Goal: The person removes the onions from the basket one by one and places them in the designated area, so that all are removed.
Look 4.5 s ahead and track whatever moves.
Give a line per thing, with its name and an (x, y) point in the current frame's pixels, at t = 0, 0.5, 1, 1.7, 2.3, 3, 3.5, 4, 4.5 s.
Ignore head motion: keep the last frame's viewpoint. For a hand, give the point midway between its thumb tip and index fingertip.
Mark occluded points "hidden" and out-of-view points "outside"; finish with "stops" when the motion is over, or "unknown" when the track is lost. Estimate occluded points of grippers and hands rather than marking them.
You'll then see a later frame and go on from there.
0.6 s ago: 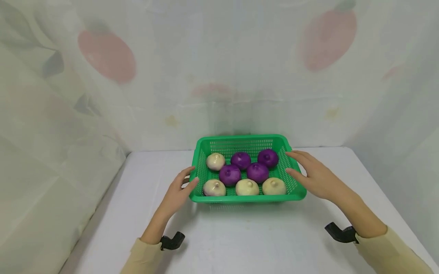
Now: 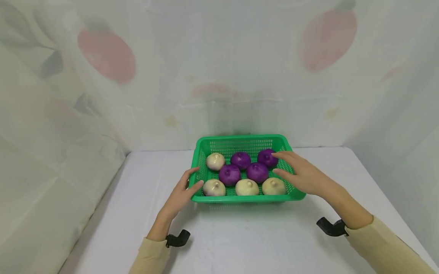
white onion: (247, 189) (247, 189) (247, 189) (247, 189) (246, 188) (246, 187) (247, 184) (248, 179) (249, 177)
right hand: (270, 163) (256, 167) (246, 175) (238, 183) (232, 188) (232, 192) (234, 188) (236, 183) (237, 181)

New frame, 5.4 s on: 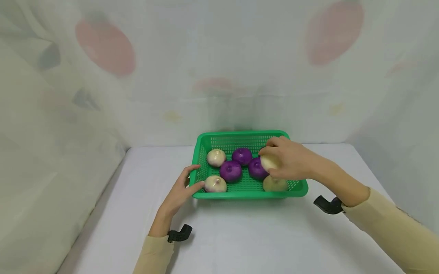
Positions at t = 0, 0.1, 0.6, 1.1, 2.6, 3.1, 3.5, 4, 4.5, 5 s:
white onion: (272, 162) (275, 160) (294, 154) (305, 147) (304, 153) stops
right hand: (262, 164) (264, 163) (284, 156) (295, 148) (291, 154) (291, 152) (299, 143) (295, 135) (279, 144) (266, 152)

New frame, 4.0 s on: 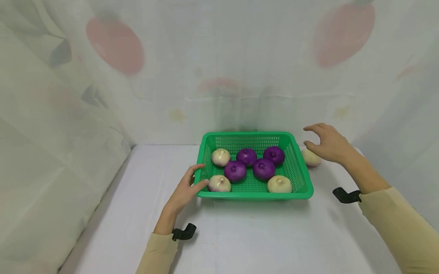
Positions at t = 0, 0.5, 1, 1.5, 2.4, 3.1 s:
right hand: (301, 137) (285, 146) (272, 153) (259, 162) (251, 173) unknown

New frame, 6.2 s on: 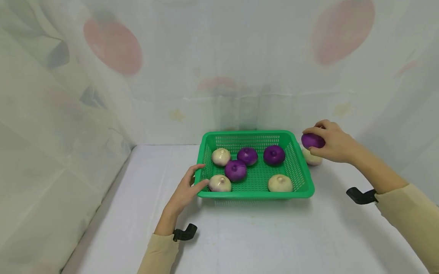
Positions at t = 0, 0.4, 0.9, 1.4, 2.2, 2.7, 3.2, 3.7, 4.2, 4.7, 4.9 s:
purple onion: (313, 141) (323, 140) (329, 141) (333, 145) (333, 155) stops
right hand: (304, 142) (314, 141) (319, 141) (324, 145) (324, 154) (324, 154) (327, 143) (318, 135) (308, 135) (296, 137) (292, 138)

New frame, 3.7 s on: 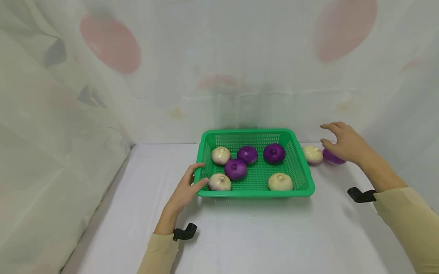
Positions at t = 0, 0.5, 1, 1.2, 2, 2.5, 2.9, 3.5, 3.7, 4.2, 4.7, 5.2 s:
dark purple onion: (274, 153) (274, 153) (274, 153) (274, 153) (274, 153) (274, 153) (273, 155) (271, 158) (272, 160) stops
right hand: (318, 134) (308, 133) (296, 135) (292, 136) (272, 144) (266, 152) (263, 154) (261, 160) (261, 163) (260, 167) (259, 167) (263, 165)

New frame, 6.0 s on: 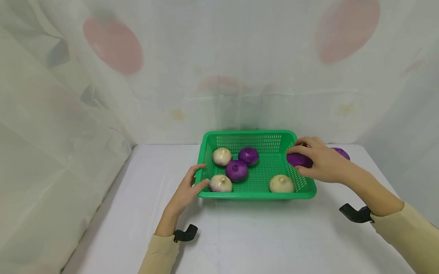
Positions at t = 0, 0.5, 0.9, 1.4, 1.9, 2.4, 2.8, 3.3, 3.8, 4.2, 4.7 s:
dark purple onion: (300, 159) (318, 159) (328, 164) (323, 172) (322, 177) (322, 179) (323, 180) (323, 180) (323, 180) (323, 180) hidden
right hand: (291, 162) (310, 160) (317, 165) (314, 172) (310, 178) (309, 177) (314, 171) (315, 163) (304, 163) (294, 169) (281, 174)

